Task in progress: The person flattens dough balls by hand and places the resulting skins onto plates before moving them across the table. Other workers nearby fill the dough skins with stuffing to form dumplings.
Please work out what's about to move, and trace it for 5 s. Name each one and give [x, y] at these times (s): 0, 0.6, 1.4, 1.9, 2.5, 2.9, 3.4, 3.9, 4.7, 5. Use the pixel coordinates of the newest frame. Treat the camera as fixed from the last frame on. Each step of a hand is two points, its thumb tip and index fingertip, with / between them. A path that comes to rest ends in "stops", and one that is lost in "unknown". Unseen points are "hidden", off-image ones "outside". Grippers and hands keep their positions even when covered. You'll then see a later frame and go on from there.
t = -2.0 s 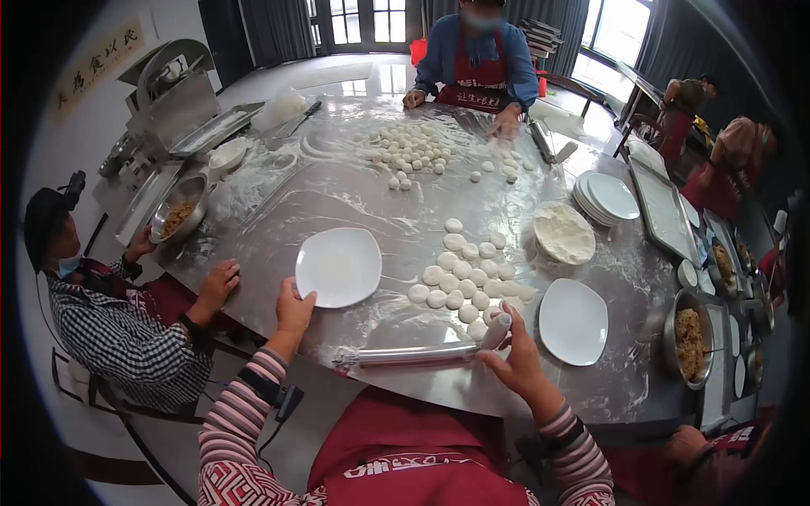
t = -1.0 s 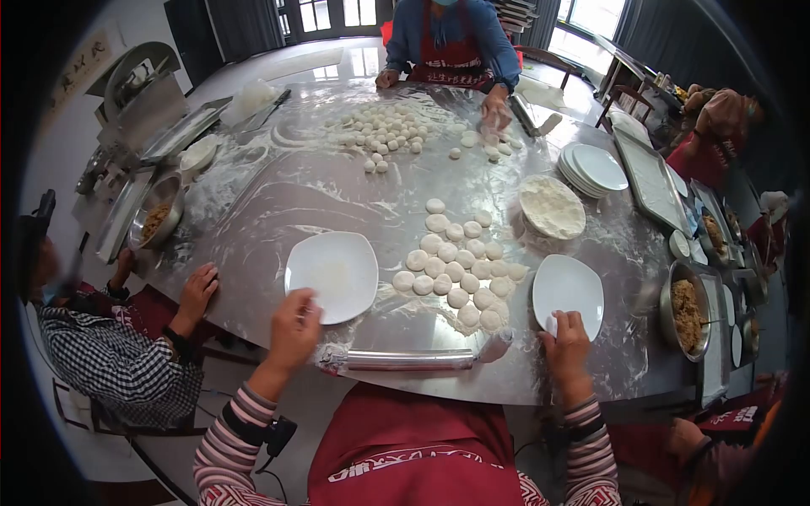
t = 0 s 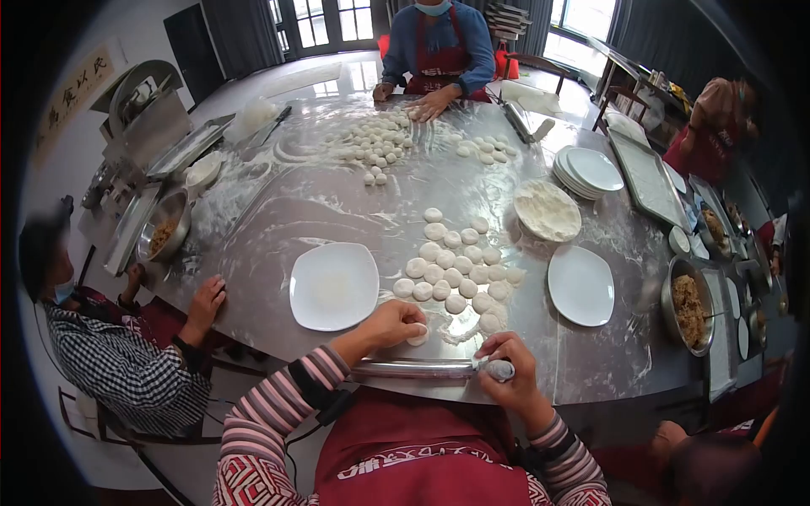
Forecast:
white dough piece: [416, 334] [419, 351] [454, 333] [423, 356] [423, 349] [420, 347] [414, 356] [431, 358] [424, 358] [422, 358]
left hand: [423, 330]/[422, 320] [427, 343]/[424, 338] [461, 321]/[459, 313] [420, 347]/[416, 341] [426, 351]/[419, 341] [425, 353]/[417, 342] [426, 356]/[417, 345] [441, 344]/[438, 332] [426, 345]/[421, 335] [423, 347]/[420, 343]
right hand: [481, 369]/[489, 354] [484, 348]/[483, 356] [478, 359]/[483, 359] [479, 347]/[484, 347] [554, 234]/[558, 224] [539, 229]/[538, 226] [453, 320]/[451, 311] [513, 323]/[496, 327] [479, 344]/[486, 350] [479, 355]/[484, 362]

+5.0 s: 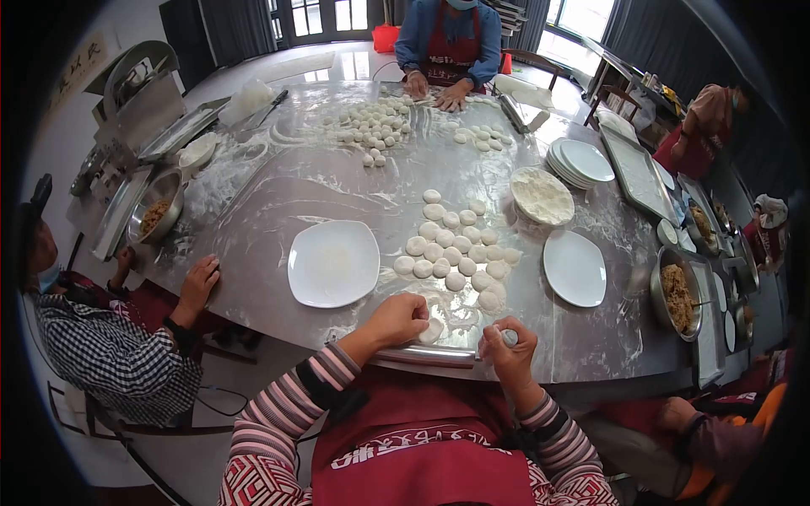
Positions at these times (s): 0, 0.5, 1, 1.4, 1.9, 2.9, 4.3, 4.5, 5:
white dough piece: [429, 330] [432, 329] [429, 330] [433, 328] [438, 326] [434, 329] [441, 321] [432, 328] [411, 312]
left hand: [425, 323]/[421, 319] [428, 318]/[425, 314] [423, 320]/[419, 315] [429, 318]/[426, 313] [434, 320]/[430, 317] [432, 322]/[429, 317] [435, 316]/[430, 310] [427, 320]/[425, 314] [411, 314]/[408, 304]
right hand: [485, 327]/[489, 335] [482, 338]/[490, 341] [480, 316]/[487, 322] [480, 299]/[488, 306] [479, 308]/[488, 311] [480, 322]/[490, 327] [479, 297]/[488, 303] [480, 315]/[489, 321] [485, 335]/[492, 341]

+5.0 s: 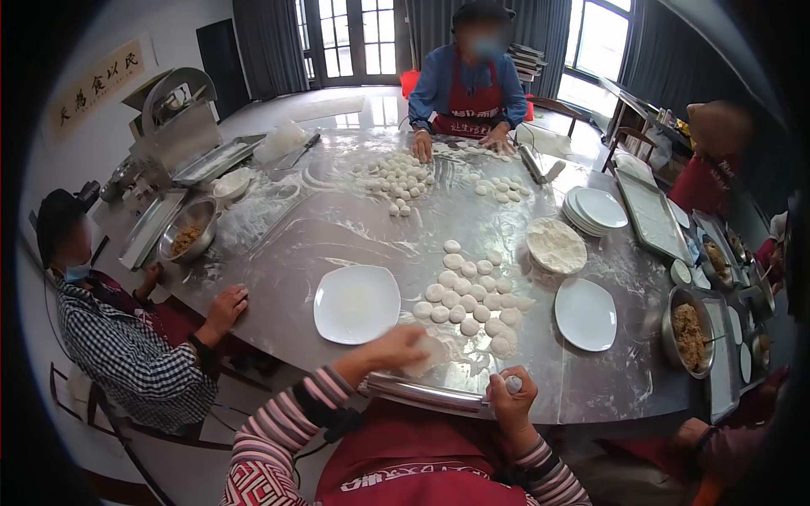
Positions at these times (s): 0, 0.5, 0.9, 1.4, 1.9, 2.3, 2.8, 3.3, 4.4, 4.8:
steel rolling pin with handle: [425, 395] [426, 393] [426, 390] [432, 389] [432, 381] [429, 386] [429, 383] [430, 377] [430, 368] [430, 369]
white dough piece: [427, 353] [354, 301] [354, 301] [354, 301] [354, 301] hidden hidden hidden hidden hidden
white dough piece: [423, 310] [429, 337] [434, 359] [448, 372] [450, 369] [450, 371] [453, 369] [454, 366] [459, 354] [458, 355]
left hand: [425, 354]/[424, 344] [426, 314]/[425, 304] [441, 352]/[439, 344] [443, 366]/[442, 362] [445, 366]/[443, 360] [443, 368]/[441, 364] [446, 366]/[444, 363] [447, 365]/[444, 361] [456, 351]/[451, 348] [453, 351]/[449, 349]
right hand: [493, 375]/[500, 382] [494, 372]/[500, 376] [492, 366]/[499, 370] [490, 357]/[501, 358] [490, 344]/[500, 348] [492, 357]/[501, 361] [489, 348]/[500, 350] [492, 335]/[500, 343] [485, 321]/[495, 324] [487, 320]/[495, 326]

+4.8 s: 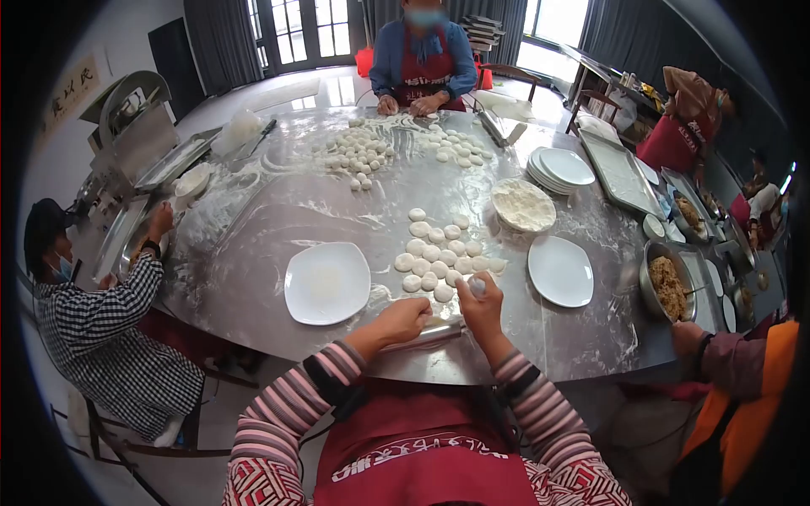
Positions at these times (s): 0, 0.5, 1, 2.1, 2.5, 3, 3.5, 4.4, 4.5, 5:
steel rolling pin with handle: [408, 339] [409, 338] [407, 336] [405, 332] [406, 368] [415, 368] [409, 342] [411, 351] [411, 365] [411, 364]
white dough piece: [434, 323] [432, 320] [428, 319] [420, 313] [324, 279] [314, 272] stops
white dough piece: [411, 282] [411, 282] [411, 282] [411, 282] [411, 282] [420, 308] [424, 319] [430, 338] [430, 341] [430, 333]
left hand: [429, 318]/[425, 317] [425, 320]/[424, 317] [423, 318]/[419, 314] [411, 315]/[409, 314] [324, 269]/[318, 256] [427, 310]/[420, 299] [421, 324]/[418, 320] [428, 328]/[425, 325] [425, 329]/[421, 324] [420, 328]/[418, 323]
right hand: [459, 283]/[468, 288] [456, 283]/[469, 286] [455, 281]/[466, 283] [456, 277]/[467, 281] [474, 343]/[481, 347] [474, 341]/[480, 345] [460, 296]/[470, 298] [465, 304]/[475, 305] [470, 331]/[479, 331] [468, 327]/[478, 327]

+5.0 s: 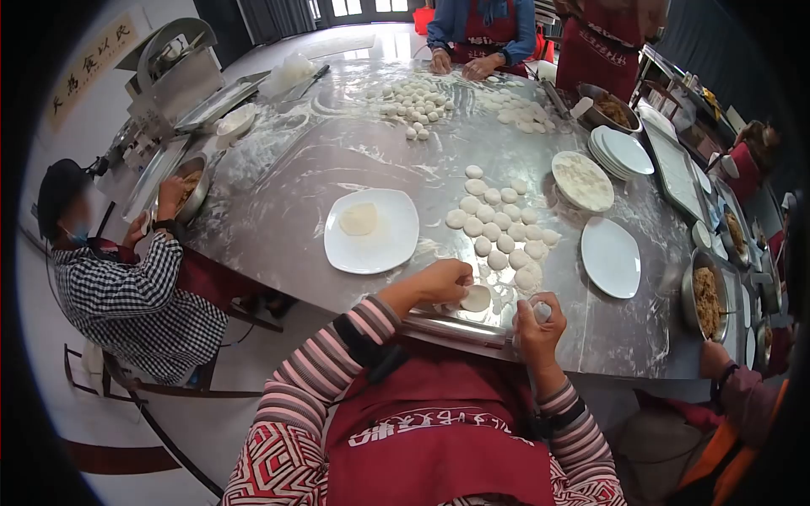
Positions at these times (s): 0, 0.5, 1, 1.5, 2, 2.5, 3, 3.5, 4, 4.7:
steel rolling pin with handle: [451, 329] [451, 326] [451, 321] [453, 314] [453, 307] [453, 308] [453, 305] [454, 296] [447, 333] [453, 332]
white dough piece: [475, 299] [473, 303] [471, 302] [475, 300] [476, 292] [474, 294] [476, 291] [471, 279] [383, 232] [362, 224]
white dough piece: [497, 259] [497, 259] [497, 259] [497, 259] [497, 259] [497, 259] [497, 259] [497, 259] [497, 259] [491, 287]
left hand: [466, 291]/[463, 286] [467, 296]/[463, 292] [467, 294]/[463, 292] [470, 296]/[467, 292] [465, 287]/[463, 284] [471, 290]/[466, 286] [470, 288]/[467, 283] [467, 278]/[461, 277] [379, 216]/[375, 208] [493, 288]/[489, 275]
right hand: [516, 298]/[526, 300] [516, 297]/[527, 299] [516, 289]/[525, 293] [518, 275]/[529, 280] [515, 263]/[528, 267] [516, 263]/[528, 268] [515, 260]/[528, 264] [511, 240]/[523, 244] [518, 317]/[527, 322] [513, 311]/[523, 311]

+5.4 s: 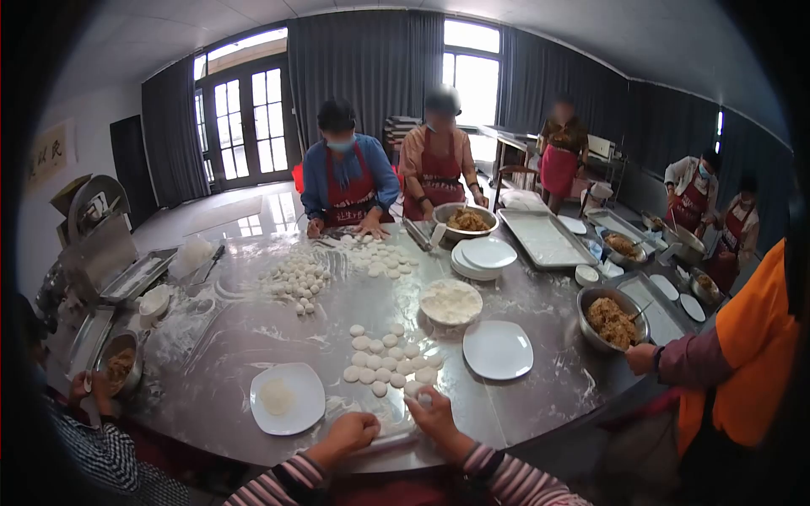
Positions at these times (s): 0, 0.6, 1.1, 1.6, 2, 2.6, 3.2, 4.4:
white dough piece: hidden hidden [373, 434] [380, 436] [377, 418] [382, 422] [387, 426] [376, 432]
right hand: [408, 398]/[416, 396] [405, 402]/[415, 399] [413, 411]/[424, 411] [420, 429]/[430, 425] [396, 381]/[405, 380] [397, 380]/[406, 380] [407, 398]/[417, 395] [413, 411]/[424, 407]

